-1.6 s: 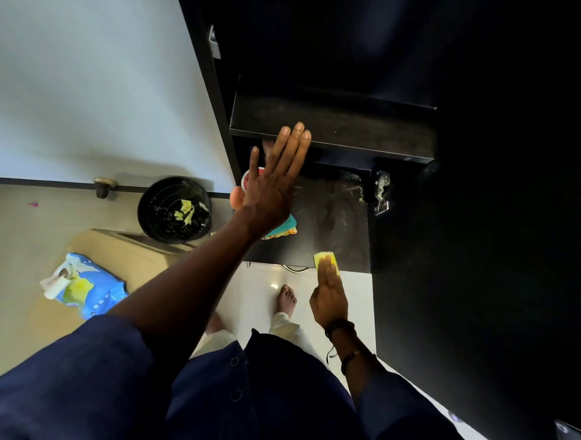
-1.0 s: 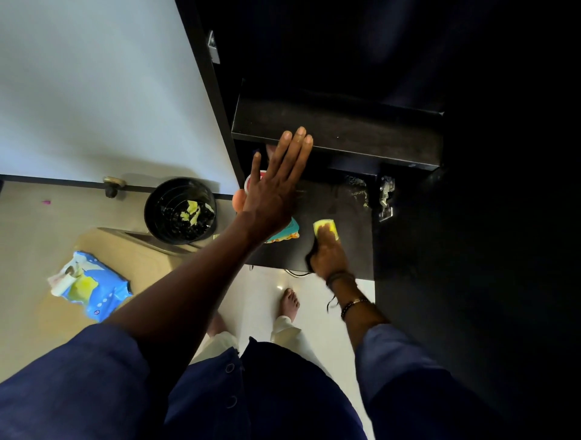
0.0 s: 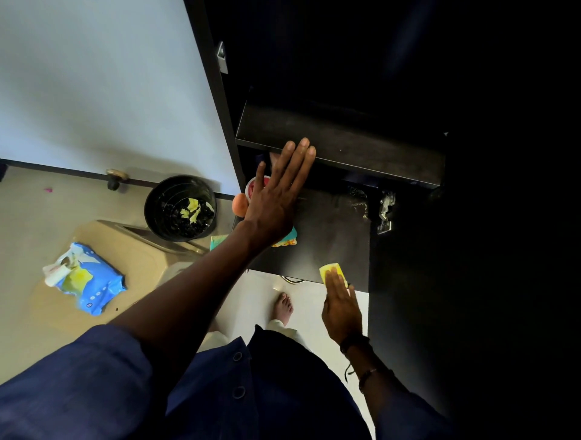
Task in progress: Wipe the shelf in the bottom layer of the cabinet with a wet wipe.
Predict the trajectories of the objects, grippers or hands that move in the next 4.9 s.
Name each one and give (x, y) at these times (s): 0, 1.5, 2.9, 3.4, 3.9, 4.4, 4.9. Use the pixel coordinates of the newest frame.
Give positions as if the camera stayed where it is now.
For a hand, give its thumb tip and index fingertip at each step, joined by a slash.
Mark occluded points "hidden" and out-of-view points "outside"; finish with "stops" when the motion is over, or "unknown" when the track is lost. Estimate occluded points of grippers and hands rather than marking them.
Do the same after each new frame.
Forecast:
yellow wet wipe: (332, 274) (367, 193) (311, 189) (312, 238) (309, 231) (302, 259) (349, 233)
right hand: (329, 296)/(328, 279) (349, 211)/(365, 197) (313, 207)/(308, 184) (315, 255)/(309, 233) (310, 254)/(308, 230) (302, 305)/(296, 269) (341, 256)/(346, 233)

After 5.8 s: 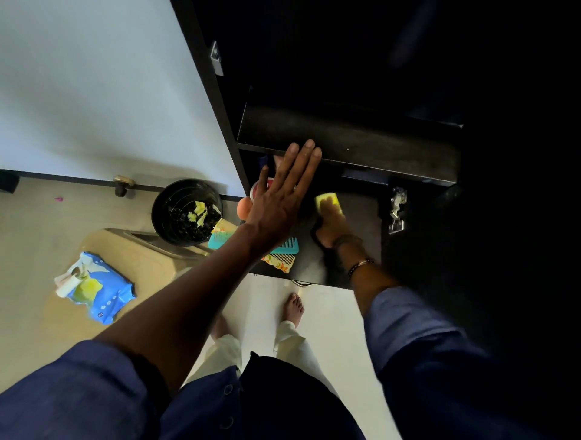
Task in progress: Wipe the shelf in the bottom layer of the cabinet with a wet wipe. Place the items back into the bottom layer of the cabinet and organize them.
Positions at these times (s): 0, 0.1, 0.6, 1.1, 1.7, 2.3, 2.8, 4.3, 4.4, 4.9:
yellow wet wipe: (328, 202) (317, 230) (339, 247) (361, 255) (369, 221) (322, 196) (327, 176) (308, 120) stops
pale pink tube: (278, 161) (278, 161) (278, 161) (278, 161) (278, 161) (278, 161) hidden (290, 173) (293, 172) (371, 188)
left hand: (283, 205)/(312, 150) (284, 206)/(312, 150) (284, 210)/(312, 151) (284, 207)/(312, 150) (284, 206)/(311, 150) (288, 201)/(313, 151) (281, 225)/(293, 165) (272, 174)/(277, 172) (275, 176)/(280, 175) (362, 183)/(363, 171)
right hand: (319, 230)/(327, 206) (313, 255)/(317, 230) (324, 272)/(334, 247) (345, 273)/(359, 254) (353, 242)/(370, 227) (325, 204)/(321, 200) (336, 199)/(331, 174) (279, 171)/(281, 171) (286, 168)/(289, 164) (371, 197)/(372, 187)

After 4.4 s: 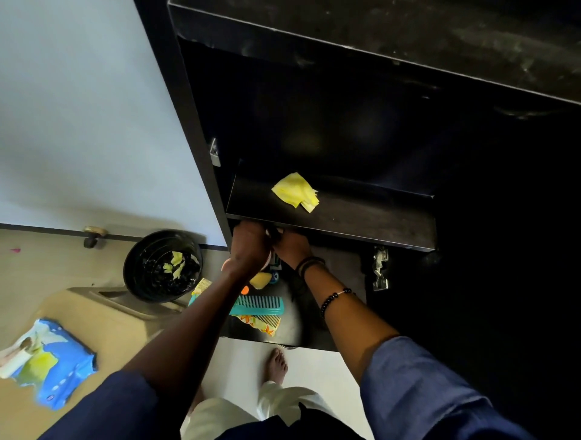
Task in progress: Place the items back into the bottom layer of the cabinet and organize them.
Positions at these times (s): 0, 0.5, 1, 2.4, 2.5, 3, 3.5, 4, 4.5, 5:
white jar with red lid: (261, 260) (261, 260) (261, 260) (254, 258) (252, 257) (251, 247) (337, 270) (353, 279) stops
pale pink tube: (279, 232) (355, 248) (374, 251) stops
peach-pink bottle: (228, 270) (228, 270) (228, 270) (231, 270) (230, 269) (263, 262) (297, 254) (329, 247) (337, 245) (345, 242)
left hand: (262, 238)/(266, 237) (347, 246)/(347, 233) (373, 245)/(370, 244) (236, 289)/(227, 258) (235, 286)/(226, 258) (231, 279)/(233, 256) (250, 285)/(264, 250) (326, 257)/(333, 248) (345, 246)/(343, 240) (350, 253)/(343, 243)
right hand: (272, 230)/(274, 225) (356, 258)/(356, 248) (362, 256)/(368, 255) (249, 265)/(267, 235) (242, 263)/(261, 233) (236, 256)/(255, 226) (318, 279)/(346, 253) (338, 288)/(359, 264) (354, 308)/(351, 278) (355, 298)/(357, 270)

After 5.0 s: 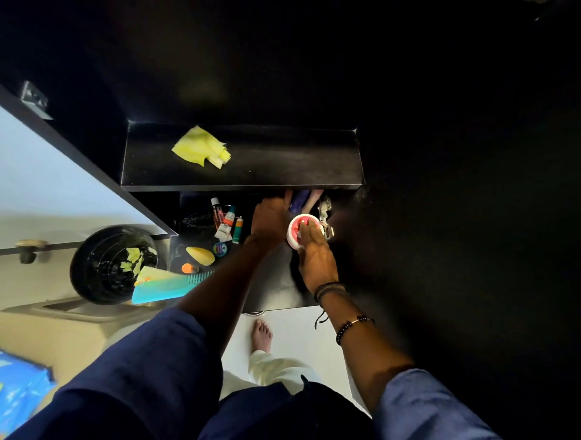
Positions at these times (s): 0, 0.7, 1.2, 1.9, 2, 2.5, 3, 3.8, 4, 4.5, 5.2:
pair of teal and yellow combs: (175, 285) (175, 285) (175, 285) (175, 285) (175, 285) (187, 293) (181, 287) (228, 284) (271, 263) (275, 250) (275, 248)
small yellow bottle: (201, 256) (207, 258) (288, 252) (319, 258) stops
small orange-capped bottle: (188, 269) (188, 269) (188, 269) (188, 269) (188, 269) (188, 269) (188, 269) (188, 269) (188, 269) (192, 269) (236, 274)
left hand: (290, 208)/(283, 199) (197, 264)/(209, 244) (256, 260)/(263, 240) (242, 279)/(247, 258) (241, 280)/(247, 257) (197, 291)/(179, 244) (167, 302)/(155, 271) (188, 289)/(173, 272) (200, 280)/(175, 252) (200, 275)/(198, 259) (241, 279)/(241, 259)
right hand: (306, 251)/(304, 224) (241, 266)/(242, 239) (286, 255)/(296, 246) (325, 258)/(330, 254) (324, 263)/(330, 253) (227, 289)/(234, 263) (218, 293)/(222, 273) (262, 299)/(264, 287) (287, 291)/(292, 282) (279, 272)/(291, 260) (239, 287)/(244, 272)

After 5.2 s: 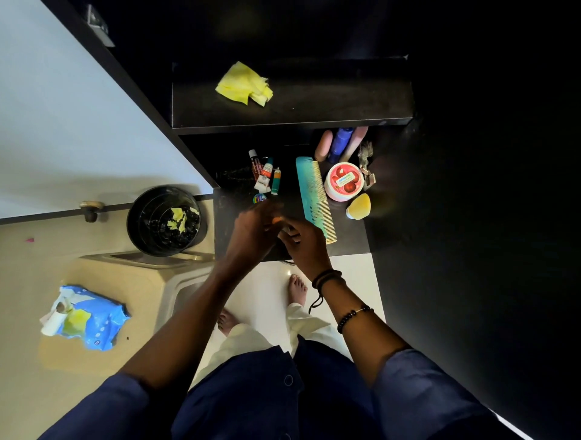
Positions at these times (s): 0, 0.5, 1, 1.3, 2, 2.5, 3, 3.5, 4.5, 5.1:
yellow wet wipe: (243, 84) (243, 84) (243, 84) (243, 84) (243, 84) (243, 84) (243, 84) (243, 84) (261, 228) (276, 183)
small orange-capped bottle: (278, 221) (359, 225) stops
bunch of small tubes and a tiny tin: (264, 176) (264, 176) (264, 176) (264, 176) (264, 176) (276, 166) (314, 172) (303, 180) stops
left hand: (283, 224)/(283, 206) (299, 235)/(294, 215) (293, 239)/(289, 224) (288, 240)/(285, 225) (269, 204)/(252, 189) (284, 180)/(284, 164) (312, 204)/(315, 183) (281, 214)/(290, 195) (203, 186)/(201, 119) (200, 187)/(202, 119)
right hand: (281, 233)/(285, 220) (354, 227)/(357, 224) (353, 228)/(356, 230) (350, 231)/(356, 229) (277, 197)/(288, 186) (281, 187)/(275, 173) (315, 200)/(313, 183) (293, 176)/(296, 163) (266, 241)/(262, 226) (264, 205)/(272, 189)

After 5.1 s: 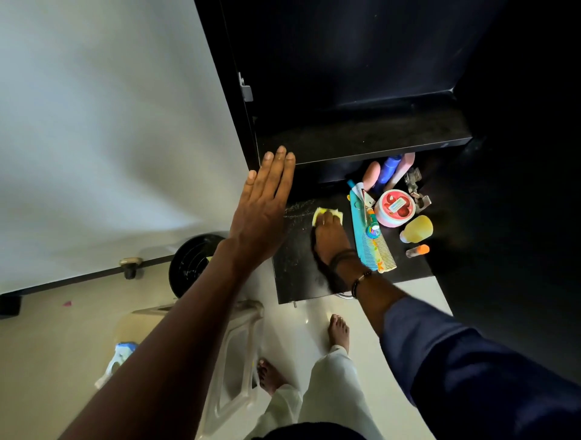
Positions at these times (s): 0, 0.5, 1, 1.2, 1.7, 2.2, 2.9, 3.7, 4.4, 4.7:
yellow wet wipe: (327, 216) (293, 246) (312, 202) (298, 250) (320, 231) (293, 247) (338, 264) (281, 240) (327, 222) (321, 190)
right hand: (320, 238)/(325, 222) (291, 275)/(291, 265) (302, 220)/(306, 206) (290, 276)/(291, 256) (294, 257)/(306, 236) (275, 272)/(281, 256) (313, 282)/(326, 271) (264, 263)/(271, 247) (310, 241)/(324, 224) (305, 205)/(311, 194)

